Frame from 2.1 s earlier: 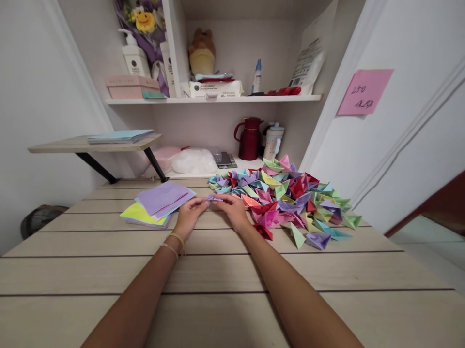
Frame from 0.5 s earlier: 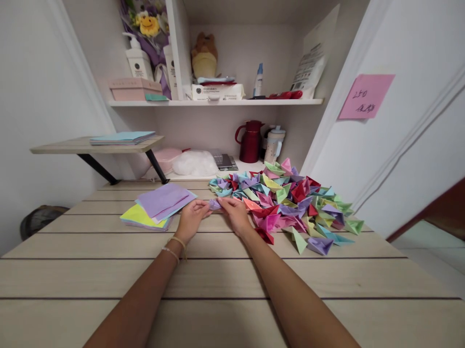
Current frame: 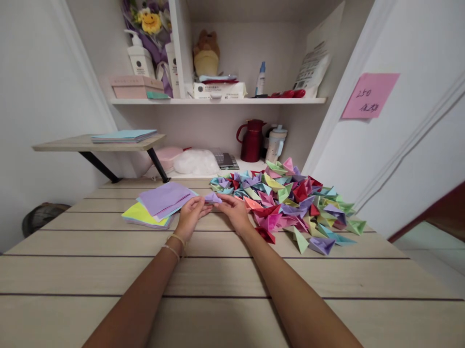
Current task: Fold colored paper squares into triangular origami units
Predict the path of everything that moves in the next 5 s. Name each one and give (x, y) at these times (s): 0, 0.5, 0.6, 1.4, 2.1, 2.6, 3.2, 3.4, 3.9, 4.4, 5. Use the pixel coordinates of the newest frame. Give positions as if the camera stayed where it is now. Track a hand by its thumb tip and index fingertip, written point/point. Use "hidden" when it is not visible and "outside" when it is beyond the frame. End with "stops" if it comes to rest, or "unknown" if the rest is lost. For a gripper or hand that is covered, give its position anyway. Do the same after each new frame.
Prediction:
purple folded origami paper: (213, 198) (210, 207) (213, 203) (215, 200) (209, 199) (206, 204) (208, 202) (210, 198) (215, 205) (211, 203) (205, 207)
left hand: (206, 200)/(206, 201) (210, 204)/(209, 197) (215, 209)/(211, 197) (208, 203)/(203, 199) (200, 203)/(189, 197) (198, 203)/(189, 195) (200, 199)/(191, 192) (209, 205)/(194, 192) (207, 206)/(201, 195) (212, 208)/(204, 194) (196, 198)/(193, 194)
right hand: (216, 205)/(216, 195) (219, 202)/(222, 190) (220, 201)/(223, 193) (219, 202)/(231, 185) (223, 198)/(228, 187) (209, 213)/(211, 201) (220, 204)/(214, 202) (222, 202)/(222, 195) (218, 208)/(216, 196) (214, 214)/(208, 199) (206, 231)/(203, 204)

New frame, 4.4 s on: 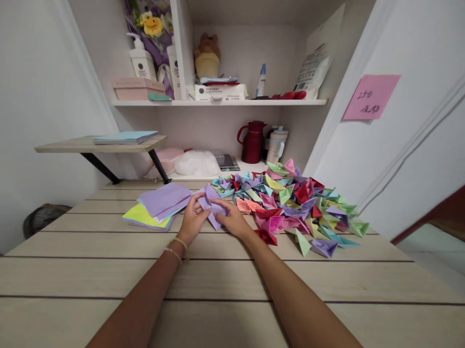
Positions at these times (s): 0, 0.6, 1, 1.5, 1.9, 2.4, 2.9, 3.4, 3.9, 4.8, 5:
purple folded origami paper: (212, 205) (206, 209) (201, 210) (217, 196) (214, 203) (212, 202) (213, 206) (213, 201) (211, 202) (213, 204) (215, 204)
left hand: (213, 210)/(205, 196) (197, 200)/(194, 195) (196, 201)/(191, 201) (215, 214)/(213, 202) (208, 204)/(209, 208) (207, 206)/(208, 205) (213, 211)/(205, 197) (214, 215)/(204, 195) (195, 197)/(201, 193) (211, 206)/(207, 195) (212, 206)/(211, 198)
right hand: (215, 216)/(209, 201) (207, 233)/(204, 206) (209, 228)/(200, 215) (222, 208)/(217, 199) (214, 211)/(214, 208) (216, 207)/(219, 200) (220, 203)/(228, 191) (221, 201)/(217, 204) (216, 211)/(212, 203) (221, 203)/(221, 198) (222, 202)/(220, 200)

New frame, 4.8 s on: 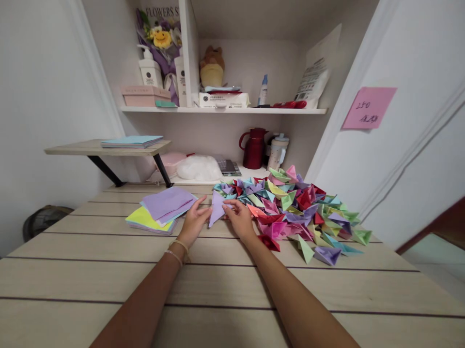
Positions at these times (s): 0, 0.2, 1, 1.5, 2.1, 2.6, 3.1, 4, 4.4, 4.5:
left hand: (215, 210)/(210, 198) (215, 210)/(214, 202) (215, 216)/(209, 200) (216, 214)/(213, 207) (211, 211)/(214, 206) (208, 210)/(208, 206) (214, 209)/(213, 211) stops
right hand: (224, 207)/(224, 203) (226, 206)/(223, 204) (226, 211)/(223, 208) (218, 214)/(219, 206) (222, 212)/(218, 204) (222, 213)/(221, 207) (224, 207)/(222, 210) (221, 210)/(219, 205) (219, 210)/(215, 210) (220, 209)/(216, 211)

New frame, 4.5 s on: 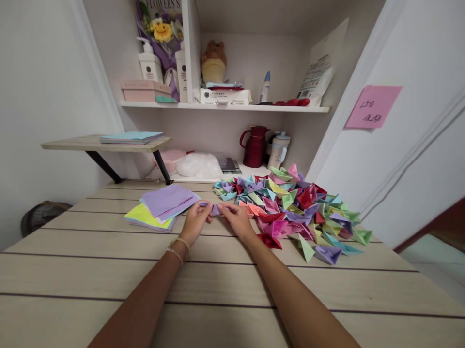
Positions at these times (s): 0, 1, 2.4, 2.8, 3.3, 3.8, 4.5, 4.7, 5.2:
left hand: (214, 205)/(213, 209) (220, 216)/(222, 207) (218, 212)/(214, 203) (217, 210)/(212, 205) (217, 211)/(214, 204) (216, 211)/(212, 203) (214, 207)/(212, 205) (214, 207)/(212, 204) (217, 208)/(215, 209)

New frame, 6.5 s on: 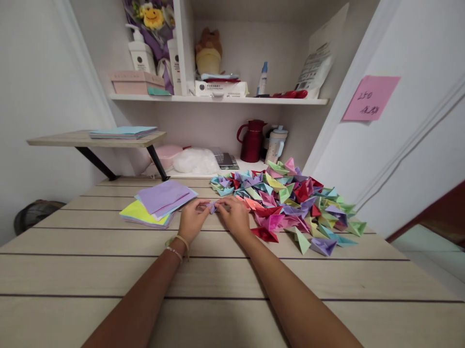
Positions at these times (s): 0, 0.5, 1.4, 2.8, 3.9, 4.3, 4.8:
purple folded origami paper: (212, 207) (210, 205) (214, 201) (235, 181) hidden hidden hidden
purple paper square: (164, 195) (164, 195) (164, 195) (159, 196) (208, 202) (201, 202) (205, 193)
left hand: (214, 208)/(212, 203) (214, 210)/(215, 202) (214, 206)/(211, 200) (193, 199)/(190, 188) (197, 208)/(200, 206) (189, 205)/(186, 203) (192, 203)/(191, 199)
right hand: (218, 205)/(215, 205) (216, 205)/(214, 206) (219, 202)/(217, 203) (240, 194)/(239, 191) (227, 207)/(230, 189) (219, 220)/(217, 193) (224, 198)/(224, 202)

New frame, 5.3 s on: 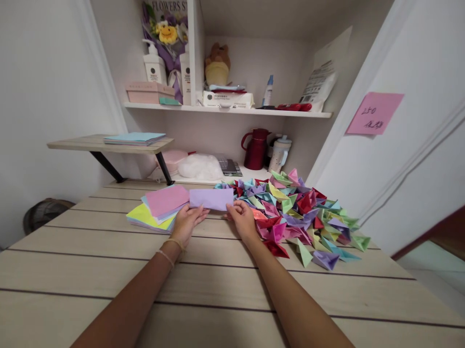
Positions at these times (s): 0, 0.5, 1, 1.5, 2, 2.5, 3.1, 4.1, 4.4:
purple paper square: (211, 199) (213, 199) (213, 200) (209, 206) (208, 200) (212, 199) (219, 209) (217, 203) (214, 205)
left hand: (205, 208)/(201, 206) (204, 206)/(199, 208) (203, 206)/(195, 206) (206, 208)/(205, 205) (213, 215)/(210, 211) (208, 209)/(204, 204) (207, 209)/(206, 210) (215, 219)/(211, 214) (211, 213)/(204, 207)
right hand: (229, 206)/(232, 206) (229, 206)/(233, 197) (230, 206)/(230, 201) (214, 225)/(213, 208) (225, 207)/(224, 214) (220, 215)/(219, 214) (217, 221)/(219, 202) (224, 209)/(223, 211) (224, 209)/(222, 206)

